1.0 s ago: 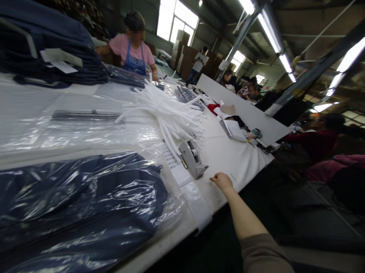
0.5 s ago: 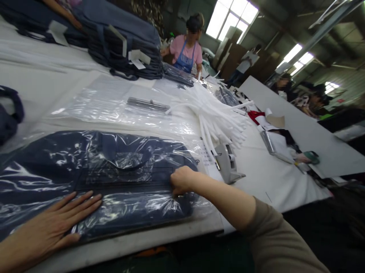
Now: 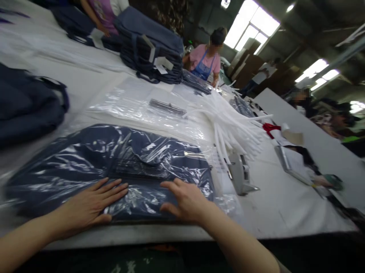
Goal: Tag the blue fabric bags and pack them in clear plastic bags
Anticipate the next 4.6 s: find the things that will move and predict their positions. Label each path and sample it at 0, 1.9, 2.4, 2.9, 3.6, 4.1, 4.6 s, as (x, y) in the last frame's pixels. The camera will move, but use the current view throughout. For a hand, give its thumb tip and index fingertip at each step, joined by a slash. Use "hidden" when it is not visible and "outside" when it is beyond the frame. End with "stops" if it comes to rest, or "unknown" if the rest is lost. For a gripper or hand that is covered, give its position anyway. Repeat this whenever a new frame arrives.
blue bag in clear plastic: (123, 173) (149, 168) (149, 168) (135, 179) (135, 183) (134, 184) (141, 161)
right hand: (165, 204)/(166, 182) (264, 183)/(263, 180) (260, 191)/(257, 197) (201, 172)/(204, 178) (93, 169)/(107, 156) (154, 217)/(147, 222) (167, 168)/(174, 168)

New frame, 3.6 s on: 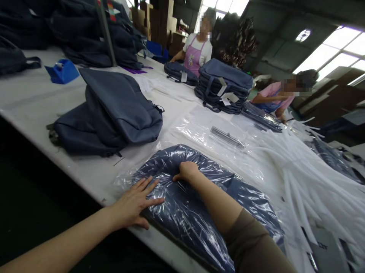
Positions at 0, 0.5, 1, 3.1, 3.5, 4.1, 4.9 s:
blue bag in clear plastic: (200, 209) (196, 207) (206, 187) (203, 205) stops
strip of barcode labels: (314, 271) (314, 271) (314, 271) (315, 262) (324, 261) outside (341, 261)
left hand: (143, 229)/(164, 200) (146, 225)/(163, 199) (162, 217)/(170, 193) unknown
right hand: (172, 179)/(179, 171) (217, 262)/(202, 259) (239, 211)/(240, 212) outside outside outside outside

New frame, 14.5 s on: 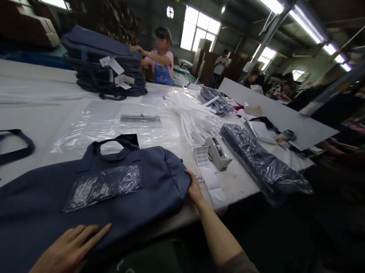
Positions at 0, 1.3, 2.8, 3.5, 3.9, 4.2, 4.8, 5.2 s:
blue fabric bag with handles: (97, 197) (131, 197) (123, 194) (122, 189) (122, 187) (134, 184) (133, 163) (133, 146)
black and white hang tag: (130, 140) (130, 140) (130, 140) (130, 140) (130, 140) (151, 138) (148, 145) (152, 134)
right hand: (185, 185)/(185, 173) (155, 228)/(139, 228) (153, 205)/(145, 202) (136, 197)/(130, 187) (148, 171)/(141, 168) (148, 152)/(141, 149) (153, 154)/(150, 156) (153, 145)/(150, 146)

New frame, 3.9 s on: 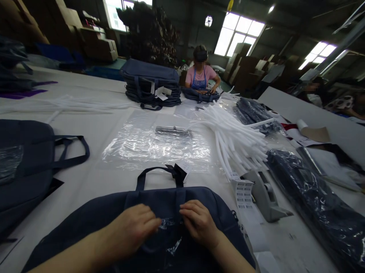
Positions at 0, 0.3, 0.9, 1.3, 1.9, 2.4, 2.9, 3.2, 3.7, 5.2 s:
blue fabric bag with handles: (157, 235) (164, 217) (171, 200) (178, 185) stops
black and white hang tag: (180, 172) (186, 163) (183, 172) (190, 164) (192, 165) (180, 162) (189, 168) (186, 164) (185, 165) (176, 164)
black and white hang tag: hidden (174, 165) hidden hidden hidden (187, 174) (189, 171) (191, 169) (193, 167) (193, 175)
left hand: (155, 225)/(162, 221) (157, 173)/(161, 164) unknown
right hand: (186, 216)/(178, 213) (181, 177)/(174, 172) (185, 180)/(182, 182) (188, 174)/(185, 175) (195, 173)/(191, 173) (192, 174)/(188, 175) (188, 164)/(183, 160) (190, 166)/(190, 167) (194, 170)/(189, 169) (198, 172)/(195, 172)

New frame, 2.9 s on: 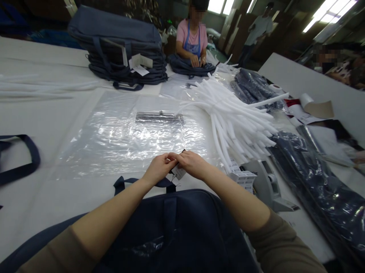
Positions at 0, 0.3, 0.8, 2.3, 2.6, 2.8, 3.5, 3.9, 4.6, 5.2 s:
black and white hang tag: (178, 170) (174, 166) (173, 167) (162, 166) (166, 168) (158, 164) (167, 165) (167, 166) (169, 169) (166, 170)
black and white hang tag: (179, 172) (181, 170) (183, 167) (185, 174) (185, 175) stops
left hand: (177, 160)/(173, 162) (177, 160)/(174, 164) (176, 167)/(173, 167) (162, 160)/(156, 156) (162, 162)/(162, 160) (162, 167)/(161, 161) (162, 160)/(161, 158) (161, 153)/(159, 158) (167, 167)/(167, 158) (153, 167)/(164, 164)
right hand: (177, 163)/(170, 158) (179, 166)/(180, 166) (186, 171)/(178, 170) (190, 170)/(187, 170) (191, 170)/(188, 170) (191, 170)/(188, 171) (191, 171)/(188, 172) (191, 171)/(188, 172) (193, 171)/(189, 172) (187, 182)/(187, 183)

